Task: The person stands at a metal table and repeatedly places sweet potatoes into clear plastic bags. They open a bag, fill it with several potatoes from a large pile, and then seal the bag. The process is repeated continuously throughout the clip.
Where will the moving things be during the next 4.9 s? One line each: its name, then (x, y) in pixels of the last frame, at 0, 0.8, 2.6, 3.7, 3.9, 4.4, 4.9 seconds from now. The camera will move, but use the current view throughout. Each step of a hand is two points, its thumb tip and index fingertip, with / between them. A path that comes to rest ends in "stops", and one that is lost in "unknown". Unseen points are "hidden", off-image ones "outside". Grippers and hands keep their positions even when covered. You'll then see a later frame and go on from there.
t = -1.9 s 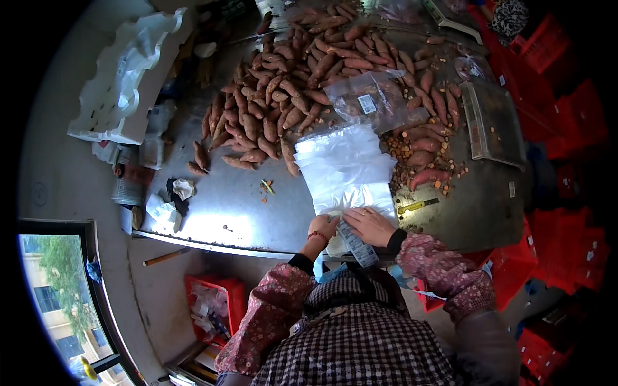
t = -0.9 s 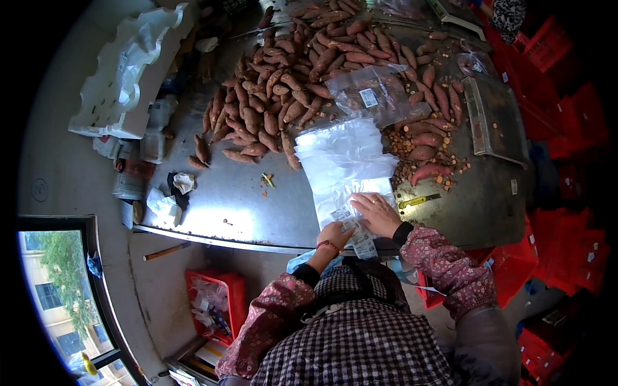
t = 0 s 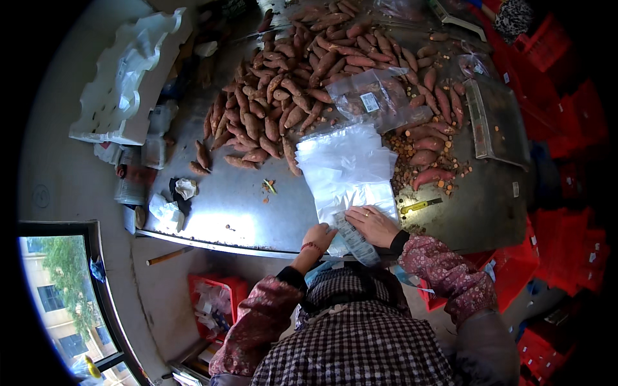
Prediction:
left hand: (339, 231)/(328, 233) (346, 230)/(336, 232) (334, 233)/(335, 231) (336, 227)/(330, 229) (334, 224)/(329, 227) (345, 233)/(344, 241) (346, 237)/(341, 235)
right hand: (362, 228)/(349, 218) (373, 167)/(377, 165) (341, 200)/(343, 208) (344, 173)/(334, 174) (340, 235)/(333, 224) (349, 232)/(337, 221) (345, 162)/(346, 160)

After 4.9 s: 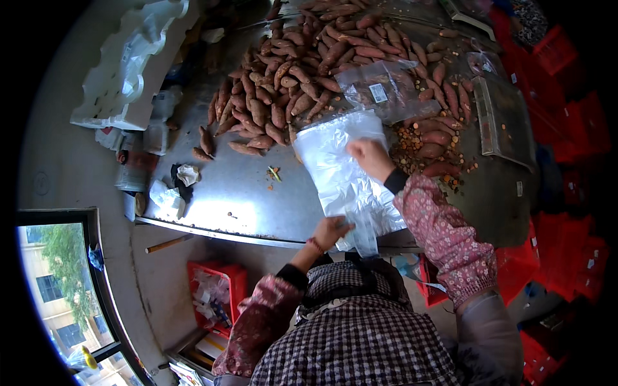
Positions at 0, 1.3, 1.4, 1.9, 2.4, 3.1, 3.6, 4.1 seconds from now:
strip of printed labels on blue backing: (363, 236) (362, 236) (361, 236) (365, 244) (361, 235) (364, 252) (364, 239) (369, 244)
left hand: (350, 227)/(345, 226) (349, 228)/(345, 230) (354, 227)/(347, 230) (355, 237)/(354, 237) (343, 213)/(337, 216) (354, 247)/(347, 247) (347, 210)/(338, 213) (356, 228)/(350, 228)
right hand: (353, 152)/(354, 150) (358, 165)/(358, 162) (358, 165)/(361, 164) (368, 173)/(371, 174) (367, 220)/(355, 209) (370, 207)/(369, 195) (358, 218)/(355, 211) (367, 221)/(363, 215)

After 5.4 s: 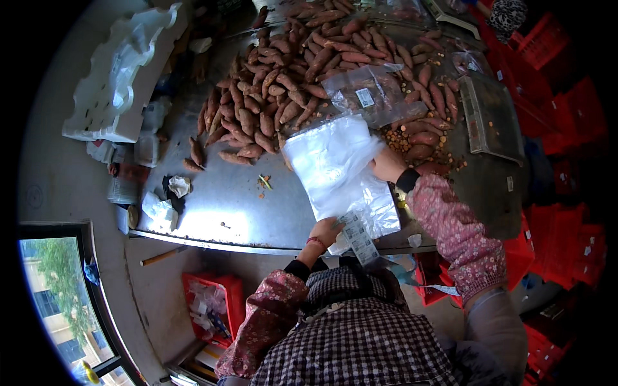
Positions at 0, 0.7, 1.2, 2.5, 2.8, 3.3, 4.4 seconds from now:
strip of printed labels on blue backing: (359, 239) (358, 245) (368, 267) (363, 254) (357, 257) (362, 252) (355, 234)
left hand: (344, 224)/(337, 226) (335, 238)/(336, 238) (358, 263)/(360, 254) (354, 256)/(350, 250) (347, 254)/(346, 248) (350, 245)/(350, 240) (345, 211)/(337, 214)
right hand: (365, 166)/(368, 164) (363, 221)/(356, 214) (357, 204)/(359, 202) (366, 226)/(356, 218) (354, 207)/(355, 202) (351, 200)/(348, 185) (358, 216)/(350, 205)

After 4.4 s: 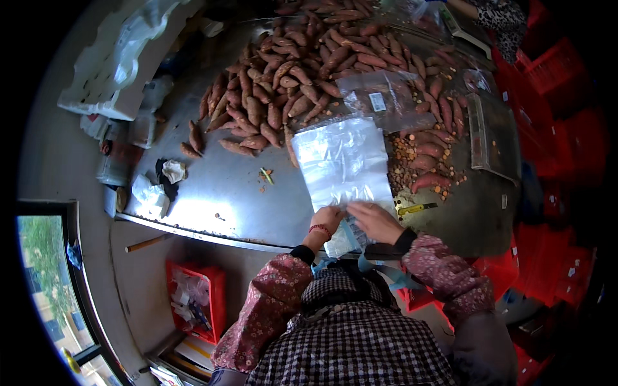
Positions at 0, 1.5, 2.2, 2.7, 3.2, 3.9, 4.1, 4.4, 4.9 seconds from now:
strip of printed labels on blue backing: (353, 237) (348, 239) (352, 264) (374, 264) (350, 244) (362, 248) (356, 257) (349, 251) (352, 234)
left hand: (345, 213)/(337, 215) (331, 221)/(325, 227) (343, 260)/(337, 261) (364, 260)/(362, 258) (334, 213)/(328, 219) (352, 234)/(342, 219) (331, 249)/(326, 233) (336, 249)/(343, 240) (347, 222)/(362, 216)
right hand: (359, 220)/(353, 208) (358, 227)/(348, 213) (356, 213)/(356, 210) (359, 197)/(359, 197) (355, 211)/(350, 203) (358, 231)/(351, 213) (365, 217)/(357, 203) (360, 165)/(360, 165) (370, 270)/(368, 248)

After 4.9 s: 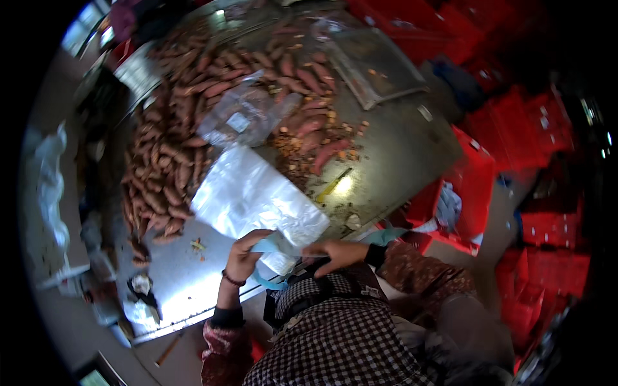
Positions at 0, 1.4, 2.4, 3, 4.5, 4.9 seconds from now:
strip of printed labels on blue backing: (273, 255) (298, 247) (291, 247) (300, 250) stops
left hand: (263, 247)/(270, 234) (271, 255)/(273, 227) (276, 242)/(280, 243) (277, 252)/(282, 254) (273, 230)/(270, 238) (282, 243)/(280, 250)
right hand: (317, 270)/(306, 252) (303, 246)/(302, 243) (297, 234)/(281, 228) (295, 234)/(278, 230) (284, 235)/(271, 227) (293, 235)/(276, 229)

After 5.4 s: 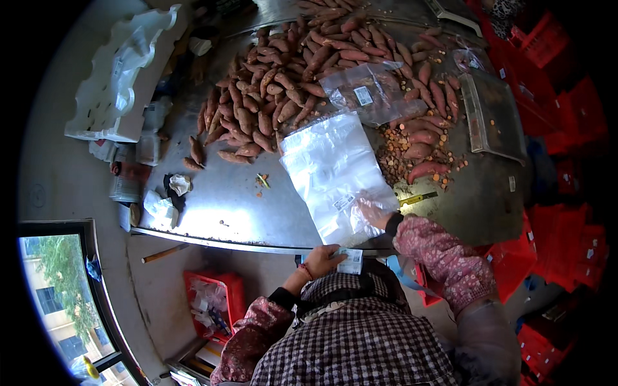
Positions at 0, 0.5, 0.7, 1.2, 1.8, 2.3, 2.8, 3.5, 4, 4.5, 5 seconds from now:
strip of printed labels on blue backing: (351, 261) (350, 237) (348, 236) (344, 238) (351, 238) (357, 243) (349, 237) (350, 241) (347, 241) (344, 234) (345, 235)
left hand: (345, 256)/(338, 257) (339, 212)/(331, 218) (332, 222)/(326, 230) (332, 235)/(329, 242) (334, 214)/(327, 215) (347, 230)/(343, 231) (340, 229)/(336, 235) (343, 224)/(336, 233) (332, 235)/(335, 244) (321, 223)/(327, 231) (323, 226)/(328, 231)
right hand: (367, 203)/(357, 195) (350, 220)/(342, 208) (356, 222)/(342, 209) (358, 219)/(348, 205) (342, 204)/(343, 200) (361, 227)/(348, 208) (342, 175)/(343, 173) (355, 225)/(342, 215) (352, 198)/(350, 195) (358, 206)/(358, 204) (353, 153)/(354, 149)

